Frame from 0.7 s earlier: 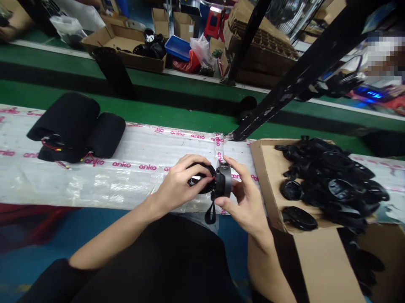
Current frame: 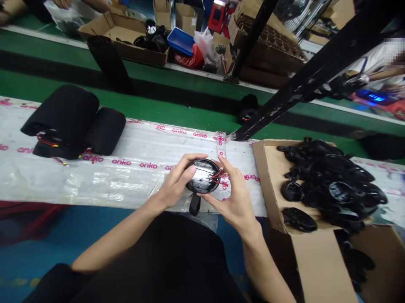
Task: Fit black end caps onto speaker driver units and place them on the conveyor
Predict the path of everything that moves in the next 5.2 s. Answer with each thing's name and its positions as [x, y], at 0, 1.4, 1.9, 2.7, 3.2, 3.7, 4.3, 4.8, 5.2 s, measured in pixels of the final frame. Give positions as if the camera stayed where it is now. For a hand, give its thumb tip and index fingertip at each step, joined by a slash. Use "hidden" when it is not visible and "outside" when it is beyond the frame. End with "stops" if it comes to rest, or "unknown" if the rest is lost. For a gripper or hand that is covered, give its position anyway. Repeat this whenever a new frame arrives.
black cylindrical speaker unit: [202, 179] [206, 184] [207, 184] [181, 79] [167, 79] stops
black end cap with strap: [204, 175] [210, 184] [213, 181] [183, 64] [166, 60] stops
black cylindrical speaker unit: [248, 109] [248, 109] [248, 109] [248, 109] [248, 109] [235, 101] [208, 180] [213, 178] [211, 177]
left hand: [193, 168]/[203, 157] [193, 170]/[206, 161] [185, 171]/[201, 154] [188, 98]/[175, 80] [183, 89]/[179, 92] [235, 107]/[225, 99] [198, 192]/[203, 153] [208, 193]/[201, 158] [206, 184]/[203, 160]
right hand: [200, 193]/[219, 156] [213, 190]/[218, 173] [208, 194]/[220, 169] [226, 189]/[222, 189] [226, 188]/[221, 188] [230, 190]/[225, 191] [194, 197]/[204, 159] [212, 187]/[216, 161] [210, 185]/[219, 165]

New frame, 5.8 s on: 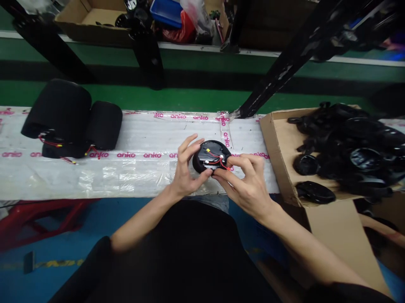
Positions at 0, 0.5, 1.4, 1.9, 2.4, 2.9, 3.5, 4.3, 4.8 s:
black cylindrical speaker unit: [211, 158] [213, 157] [212, 158] [209, 159] [210, 162] [211, 162] [211, 159] [216, 158] [221, 159]
left hand: [211, 173]/[202, 150] [211, 173]/[204, 172] [222, 147]/[226, 147] [216, 148]/[217, 149] [204, 149]/[189, 150] [209, 147]/[200, 148] [198, 155]/[197, 154] [202, 158]/[200, 168] [210, 163]/[198, 172]
right hand: [218, 173]/[213, 172] [220, 173]/[214, 171] [224, 145]/[227, 149] [221, 145]/[221, 145] [221, 146]/[223, 147] [214, 146]/[215, 147] [216, 144]/[216, 151] [211, 143]/[209, 151] [213, 142]/[216, 152]

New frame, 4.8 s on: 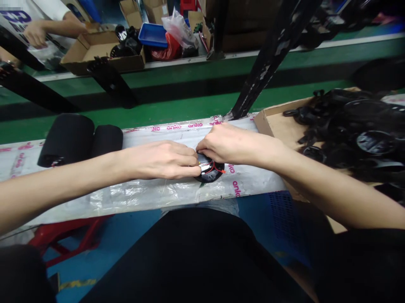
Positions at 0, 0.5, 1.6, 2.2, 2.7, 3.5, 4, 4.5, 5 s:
black end cap with strap: [321, 186] [321, 186] [318, 184] [237, 169] [234, 170] [242, 166] [230, 172] [249, 161] [237, 153]
left hand: [200, 171]/[193, 181] [193, 148]/[192, 150] [203, 157]/[199, 152] [214, 184]/[207, 153] [222, 177]/[208, 159] [217, 162]/[208, 169] [219, 161]/[217, 162] [222, 165]/[226, 164] [222, 164]/[224, 163]
right hand: [206, 149]/[210, 158] [212, 151]/[213, 157] [318, 185]/[313, 168] [241, 179]/[226, 161] [227, 174]/[236, 155] [265, 162]/[234, 142] [237, 181]/[231, 163] [255, 157]/[237, 147] [249, 167]/[249, 135]

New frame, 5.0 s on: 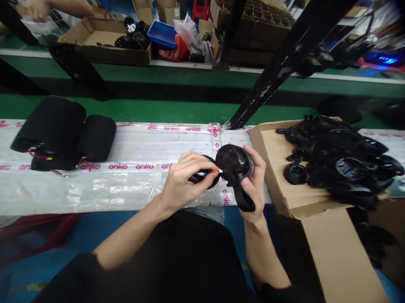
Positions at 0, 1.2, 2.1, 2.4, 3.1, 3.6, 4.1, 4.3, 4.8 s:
black end cap with strap: [233, 163] [225, 168] [225, 170] [226, 171] [203, 168] [205, 168] [205, 167] [208, 164] [203, 167]
left hand: [217, 173]/[219, 172] [206, 180]/[204, 181] [211, 170]/[214, 172] [215, 175]/[213, 173] [191, 159]/[203, 151] [187, 165]/[194, 159] [182, 169]/[187, 164] [185, 166]/[190, 158] [183, 166]/[200, 154]
right hand: [243, 179]/[247, 148] [231, 185]/[239, 155] [230, 187]/[241, 155] [231, 187]/[243, 152] [200, 184]/[218, 152] [215, 177]/[222, 166] [211, 178]/[214, 168] [214, 175]/[216, 167] [216, 178]/[216, 165]

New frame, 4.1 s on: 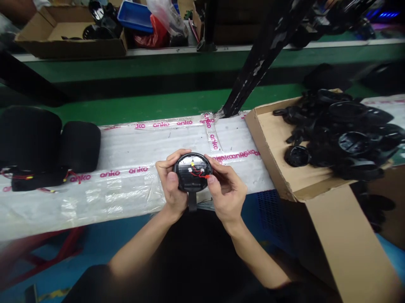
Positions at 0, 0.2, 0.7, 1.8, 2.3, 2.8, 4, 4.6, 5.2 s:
black cylindrical speaker unit: [192, 175] [194, 172] [192, 174] [169, 111] [143, 85] [115, 58] stops
black end cap with strap: [192, 171] [195, 167] [192, 170] [166, 91] [135, 61] [104, 32] stops
black cylindrical speaker unit: [28, 140] [28, 140] [28, 140] [28, 140] [28, 140] [25, 147] [203, 169] [205, 172] [205, 172]
left hand: [172, 171]/[178, 164] [175, 167]/[181, 157] [173, 167]/[191, 150] [184, 137]/[175, 108] unknown
right hand: [206, 176]/[209, 164] [209, 172]/[210, 163] [211, 176]/[210, 161] [225, 171]/[221, 174] [228, 171]/[224, 173] [226, 172]/[224, 172] [211, 185]/[216, 154] [223, 176]/[217, 158] [214, 162]/[217, 163]

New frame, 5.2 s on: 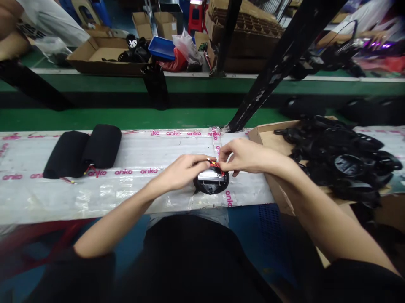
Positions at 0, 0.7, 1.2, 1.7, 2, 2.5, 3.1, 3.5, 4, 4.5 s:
black end cap with strap: [298, 172] [298, 172] [298, 172] [298, 172] [298, 172] [298, 172] [290, 173] [232, 175] [235, 174] [247, 167]
left hand: [210, 162]/[218, 165] [211, 165]/[198, 171] [208, 166]/[200, 174] [196, 171]/[198, 170] [203, 173]/[202, 182] [200, 184]/[197, 192] [216, 193]/[201, 155] [220, 173]/[208, 169] [230, 169]/[226, 166] [232, 169]/[230, 171]
right hand: [220, 168]/[223, 170] [221, 168]/[225, 170] [219, 164]/[229, 175] [218, 164]/[224, 175] [218, 163]/[222, 174] [218, 160]/[220, 171] [284, 176]/[289, 177] [227, 180]/[234, 174] [235, 185]/[233, 162] [257, 169]/[235, 149]

